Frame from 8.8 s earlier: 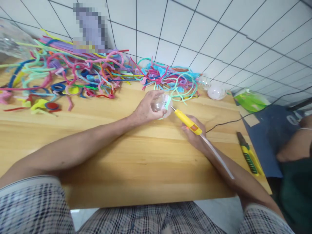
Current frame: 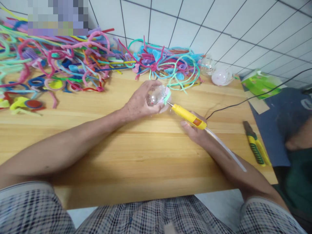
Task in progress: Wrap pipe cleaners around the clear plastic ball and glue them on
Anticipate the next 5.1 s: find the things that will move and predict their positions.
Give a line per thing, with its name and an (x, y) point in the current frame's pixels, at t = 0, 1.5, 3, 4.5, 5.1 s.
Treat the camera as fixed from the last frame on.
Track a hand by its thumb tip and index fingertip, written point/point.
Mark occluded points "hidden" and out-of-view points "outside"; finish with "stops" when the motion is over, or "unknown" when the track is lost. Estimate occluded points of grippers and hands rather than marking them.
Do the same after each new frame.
yellow hot glue gun: (188, 116) (188, 116) (189, 116) hidden (224, 92)
left hand: (161, 106)/(162, 85) (163, 106)/(162, 86) (160, 105)/(161, 85) (160, 103)/(155, 84) (162, 104)/(157, 84)

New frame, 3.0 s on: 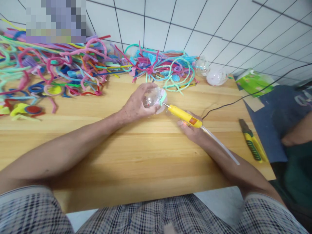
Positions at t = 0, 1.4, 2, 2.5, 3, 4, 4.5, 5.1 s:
clear plastic ball with pipe cleaner bands: (155, 99) (152, 100) (155, 101) (152, 109) (155, 112) (148, 115) (149, 116) (150, 119)
yellow hot glue gun: (185, 116) hidden (217, 93) stops
mint green pipe cleaner: (176, 67) (176, 67) (176, 67) (176, 67) (176, 67) (170, 67) (170, 61) (161, 75)
looped mint green pipe cleaners: (180, 77) (180, 77) (180, 77) (180, 77) (180, 77) (180, 77) (176, 83) (171, 79)
left hand: (157, 107)/(157, 87) (156, 105)/(152, 86) (158, 105)/(153, 86) (152, 118)/(151, 96) (157, 122)/(156, 103) (149, 122)/(150, 102) (148, 122)/(150, 103) (149, 124)/(153, 105)

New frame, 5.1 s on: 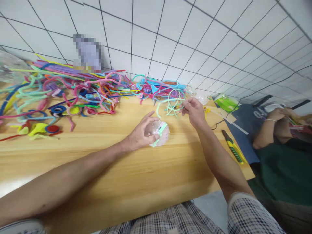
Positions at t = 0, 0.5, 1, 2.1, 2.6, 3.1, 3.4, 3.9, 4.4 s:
clear plastic ball with pipe cleaner bands: (158, 133) (160, 138) (163, 145) (157, 132) (155, 129) stops
mint green pipe cleaner: (168, 101) (168, 107) (167, 108) (181, 93) (166, 97) (171, 111) (171, 115) (173, 116) (174, 122)
left hand: (159, 137)/(159, 121) (162, 141)/(163, 125) (163, 150)/(167, 135) (158, 139)/(160, 122) (156, 137)/(158, 120) stops
right hand: (182, 100)/(184, 104) (180, 103)/(181, 106) (172, 104)/(174, 104) (172, 114)/(174, 115) (165, 130)/(166, 128) (162, 135)/(164, 134) (161, 132)/(164, 134) (159, 132)/(164, 133) (159, 131)/(164, 132)

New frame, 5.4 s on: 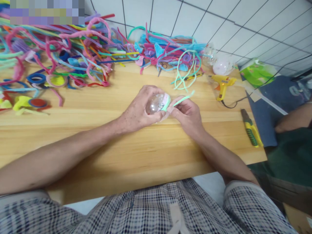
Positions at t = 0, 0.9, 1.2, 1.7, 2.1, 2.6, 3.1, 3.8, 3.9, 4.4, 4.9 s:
mint green pipe cleaner: (185, 98) (186, 95) (191, 94) (193, 95) (191, 95) (189, 95) (190, 94) (183, 91) (182, 91) (179, 89) (180, 88)
left hand: (161, 113)/(164, 95) (162, 114)/(164, 96) (161, 113)/(164, 94) (160, 114)/(162, 95) (160, 113)/(161, 94) (158, 112)/(160, 94) (160, 115)/(161, 95) (158, 110)/(159, 92) stops
right hand: (163, 109)/(169, 108) (162, 108)/(170, 103) (161, 106)/(170, 103) (159, 106)/(170, 105) (160, 106)/(169, 104) (170, 103)/(172, 105) (168, 103)/(171, 104) (166, 105)/(169, 106) (165, 110)/(163, 107) (158, 115)/(160, 104) (158, 114)/(160, 103)

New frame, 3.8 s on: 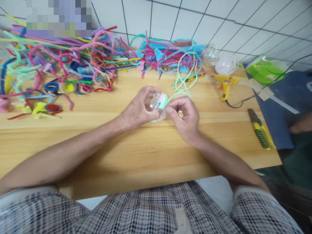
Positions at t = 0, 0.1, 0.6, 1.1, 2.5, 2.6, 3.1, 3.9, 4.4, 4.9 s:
mint green pipe cleaner: (181, 92) (180, 92) (178, 90) (179, 90) (178, 87) (179, 87) (182, 84) (181, 84) (182, 84) (184, 96)
left hand: (159, 112)/(159, 94) (158, 111)/(159, 94) (158, 111)/(159, 94) (160, 113)/(159, 93) (150, 93)/(149, 93) (150, 92)/(150, 94) (149, 94)/(149, 95) (142, 84)/(145, 89) (145, 86)/(140, 91) (158, 108)/(161, 105)
right hand: (165, 106)/(168, 108) (164, 111)/(163, 109) (158, 116)/(159, 105) (158, 115)/(159, 104) (164, 110)/(167, 99) (164, 110)/(167, 99) (166, 109)/(168, 99) (167, 110)/(168, 100) (167, 110)/(168, 100) (163, 116)/(161, 104)

